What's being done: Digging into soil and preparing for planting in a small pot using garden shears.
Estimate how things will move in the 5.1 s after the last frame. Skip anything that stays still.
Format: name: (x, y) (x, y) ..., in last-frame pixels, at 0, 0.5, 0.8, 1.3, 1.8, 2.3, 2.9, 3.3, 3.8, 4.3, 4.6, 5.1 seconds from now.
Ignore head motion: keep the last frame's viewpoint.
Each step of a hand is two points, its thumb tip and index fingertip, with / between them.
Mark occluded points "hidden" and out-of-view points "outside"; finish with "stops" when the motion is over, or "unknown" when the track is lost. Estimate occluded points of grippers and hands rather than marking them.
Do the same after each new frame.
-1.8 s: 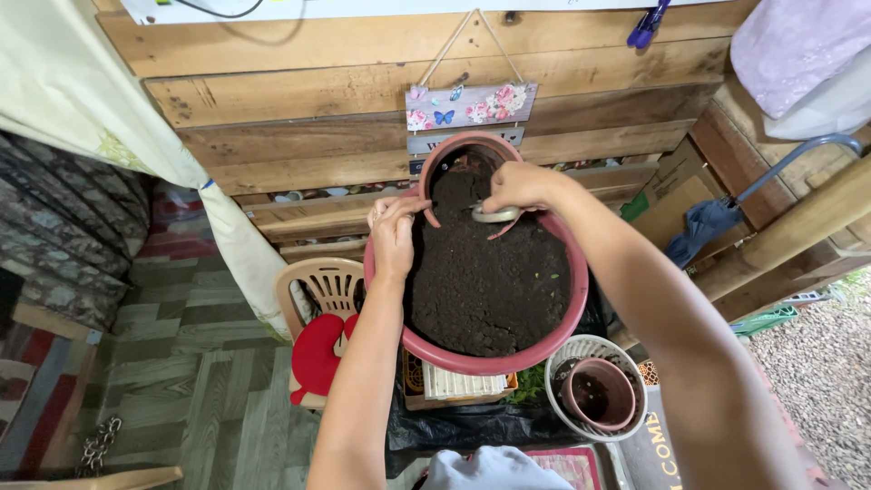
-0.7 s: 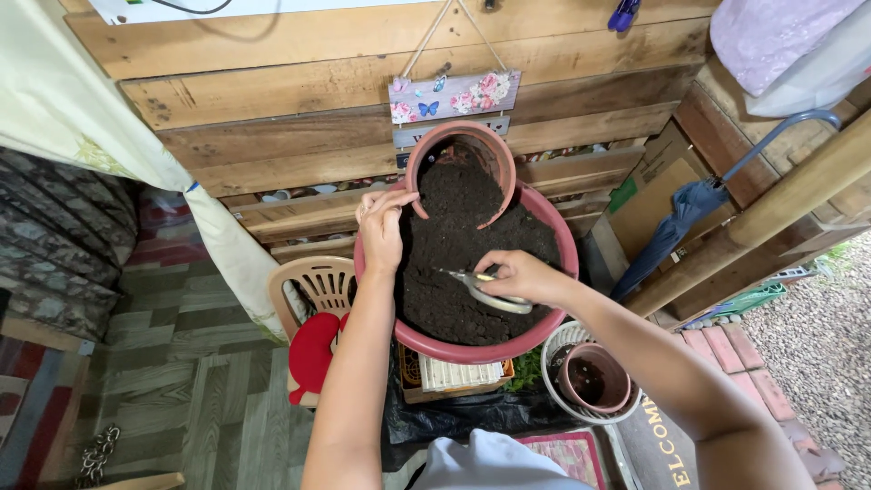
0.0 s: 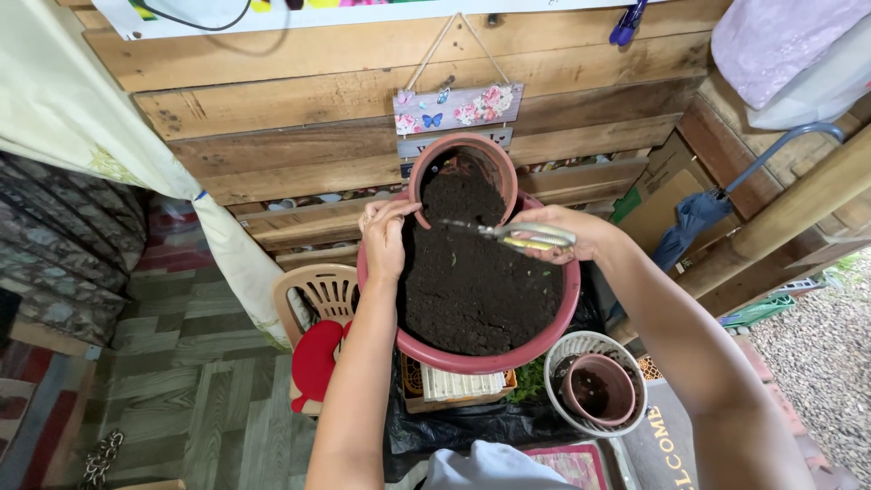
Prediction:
metal garden shears: (517, 234) (527, 293) (525, 321) (511, 281) (518, 240) (509, 216) (511, 212) (565, 272) (526, 292) (528, 297) (535, 306) (538, 308)
left hand: (396, 216)/(417, 208) (396, 215)/(418, 207) (397, 215)/(419, 207) (398, 215)/(417, 207) (394, 216)/(416, 207) (393, 215)/(416, 208) (393, 216)/(415, 207) (398, 215)/(418, 206) (403, 196)/(398, 176) (414, 176)/(429, 163) (418, 184)/(438, 174) (415, 187)/(426, 181)
right hand: (519, 230)/(507, 234) (534, 293)/(516, 279) (531, 327)/(513, 318) (511, 286)/(496, 272) (514, 242)/(501, 240) (499, 210)/(496, 220) (504, 212)/(508, 206) (570, 286)/(564, 246) (524, 295)/(527, 256) (528, 302)/(533, 263) (537, 312)/(536, 273) (540, 316)/(536, 274)

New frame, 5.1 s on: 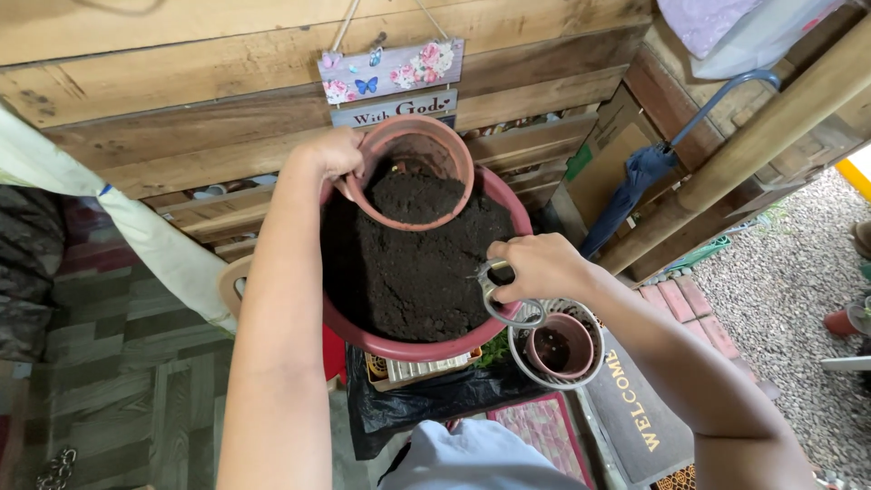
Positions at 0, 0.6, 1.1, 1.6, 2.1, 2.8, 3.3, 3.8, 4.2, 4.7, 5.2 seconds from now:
metal garden shears: (501, 291) (496, 290) (487, 265) (462, 191) (484, 192) (465, 153) (474, 172) (422, 192) (476, 224) (489, 285) (454, 286)
left hand: (362, 171)/(373, 163) (361, 184)/(348, 158) (354, 235)/(342, 212) (365, 237)/(366, 224) (372, 241)/(375, 217) (372, 243)/(375, 213) (373, 245)/(377, 213) (373, 246)/(376, 212) (363, 246)/(370, 222) (367, 243)/(377, 231) (362, 242)/(374, 230)
right hand: (503, 299)/(496, 255) (493, 295)/(486, 252) (483, 272)/(474, 225) (456, 177)/(459, 198) (479, 194)/(481, 193) (453, 158)/(478, 160) (461, 178)/(478, 172) (419, 190)/(430, 186) (480, 236)/(461, 210) (494, 304)/(490, 261) (455, 293)/(457, 253)

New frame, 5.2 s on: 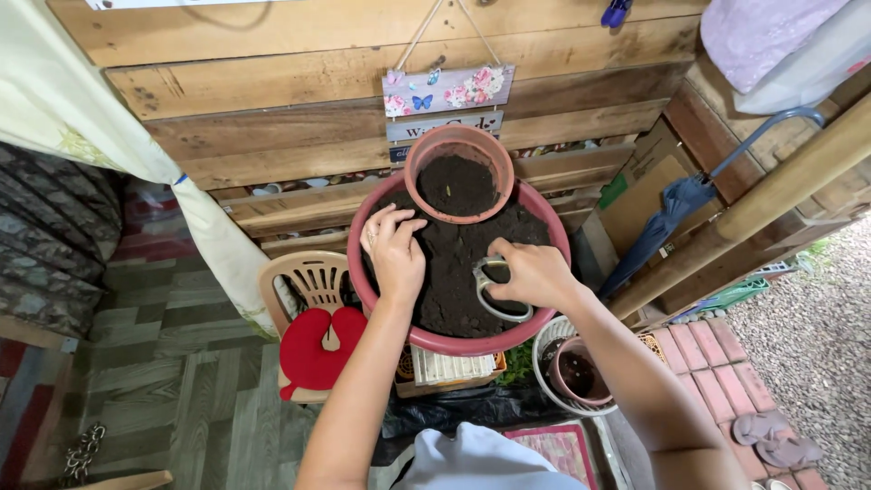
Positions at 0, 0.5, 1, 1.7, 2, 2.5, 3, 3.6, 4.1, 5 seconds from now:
metal garden shears: (491, 286) (512, 274) (503, 183) (541, 292) (533, 306) (510, 307) (528, 270) (509, 193) (498, 181) (526, 285)
left hand: (409, 237)/(422, 226) (400, 237)/(415, 222) (404, 237)/(416, 226) (404, 240)/(418, 228) (405, 239)/(419, 228) (404, 239)/(417, 229) (394, 238)/(407, 224) (416, 244)/(427, 212) stops
right hand: (493, 292)/(496, 255) (512, 282)/(511, 243) (504, 162)/(504, 188) (566, 315)/(552, 298) (544, 326)/(545, 300) (518, 310)/(520, 281) (531, 273)/(537, 243) (508, 196)/(488, 155) (503, 180)/(483, 153) (537, 293)/(522, 257)

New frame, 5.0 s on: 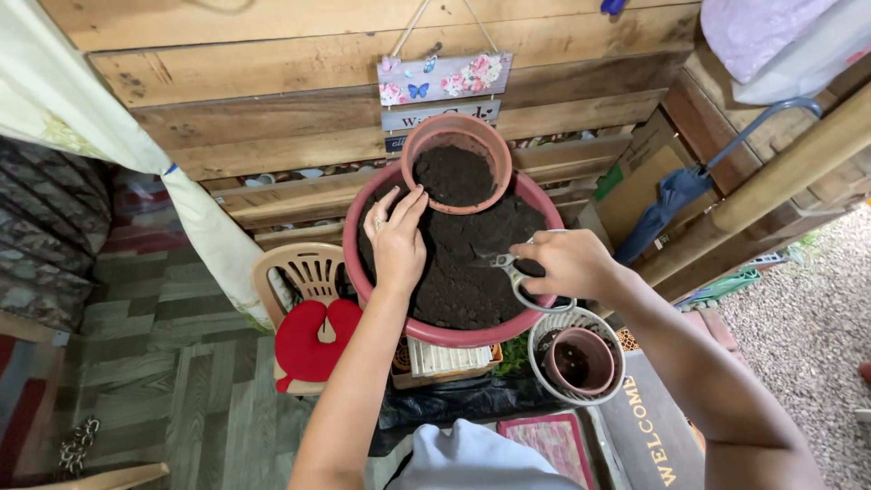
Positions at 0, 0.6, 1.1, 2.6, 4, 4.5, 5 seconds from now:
metal garden shears: (523, 275) (540, 261) (521, 262) (544, 218) (531, 233) (498, 168) (499, 190)
left hand: (412, 224)/(426, 197) (413, 223)/(426, 196) (412, 223)/(428, 197) (399, 224)/(410, 199) (393, 224)/(404, 199) (397, 221)/(409, 201) (376, 226)/(380, 192)
right hand: (534, 283)/(519, 247) (546, 274)/(533, 237) (524, 265)/(511, 235) (554, 228)/(537, 192) (532, 238)/(515, 205) (502, 176)/(495, 148) (507, 198)/(493, 166)

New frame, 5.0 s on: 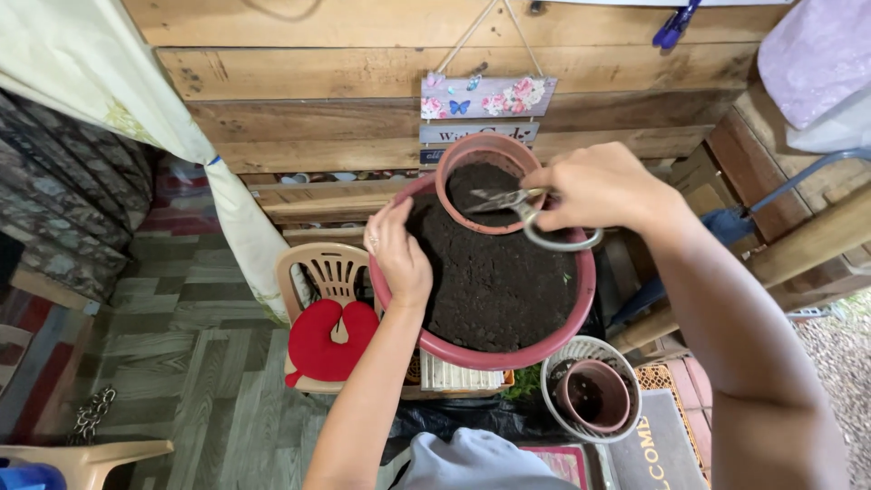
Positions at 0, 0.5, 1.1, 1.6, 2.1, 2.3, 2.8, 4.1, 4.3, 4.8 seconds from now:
metal garden shears: (531, 214) (454, 256) (574, 296) (515, 300) (542, 299) (554, 260) (537, 194) (535, 290) (544, 290) (555, 228)
left hand: (404, 237)/(411, 203) (404, 234)/(391, 210) (432, 240)/(441, 211) (434, 239)/(448, 212) (415, 236)/(425, 210) (420, 238)/(431, 212) (430, 240)/(443, 211) (432, 240)/(444, 211) (425, 237)/(433, 207) (438, 240)/(447, 209)
right hand: (539, 224)/(527, 189) (449, 255)/(464, 229) (580, 313)/(572, 277) (515, 306)/(512, 275) (541, 305)/(530, 265) (551, 268)/(541, 230) (541, 190)/(536, 164) (540, 298)/(527, 264) (549, 299)/(534, 262) (555, 238)/(541, 204)

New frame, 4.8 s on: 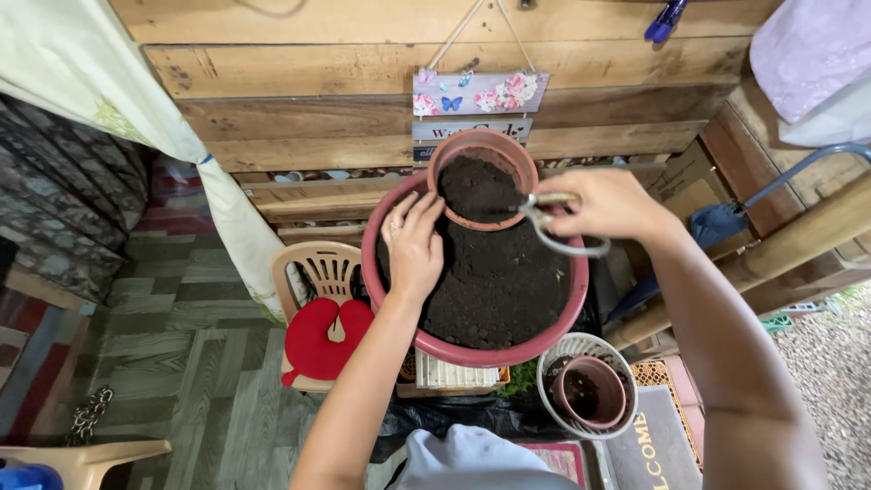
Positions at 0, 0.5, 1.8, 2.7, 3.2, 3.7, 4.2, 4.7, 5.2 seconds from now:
metal garden shears: (547, 220) (520, 188) (574, 280) (526, 284) (531, 222) (533, 195) (535, 198) (515, 200) (532, 170)
right hand: (547, 230)/(534, 197) (525, 195)/(529, 168) (581, 291)/(575, 259) (531, 293)/(517, 256) (532, 228)/(525, 203) (572, 152)/(521, 179) (553, 210)/(530, 184) (539, 212)/(517, 196) (546, 178)/(528, 170)

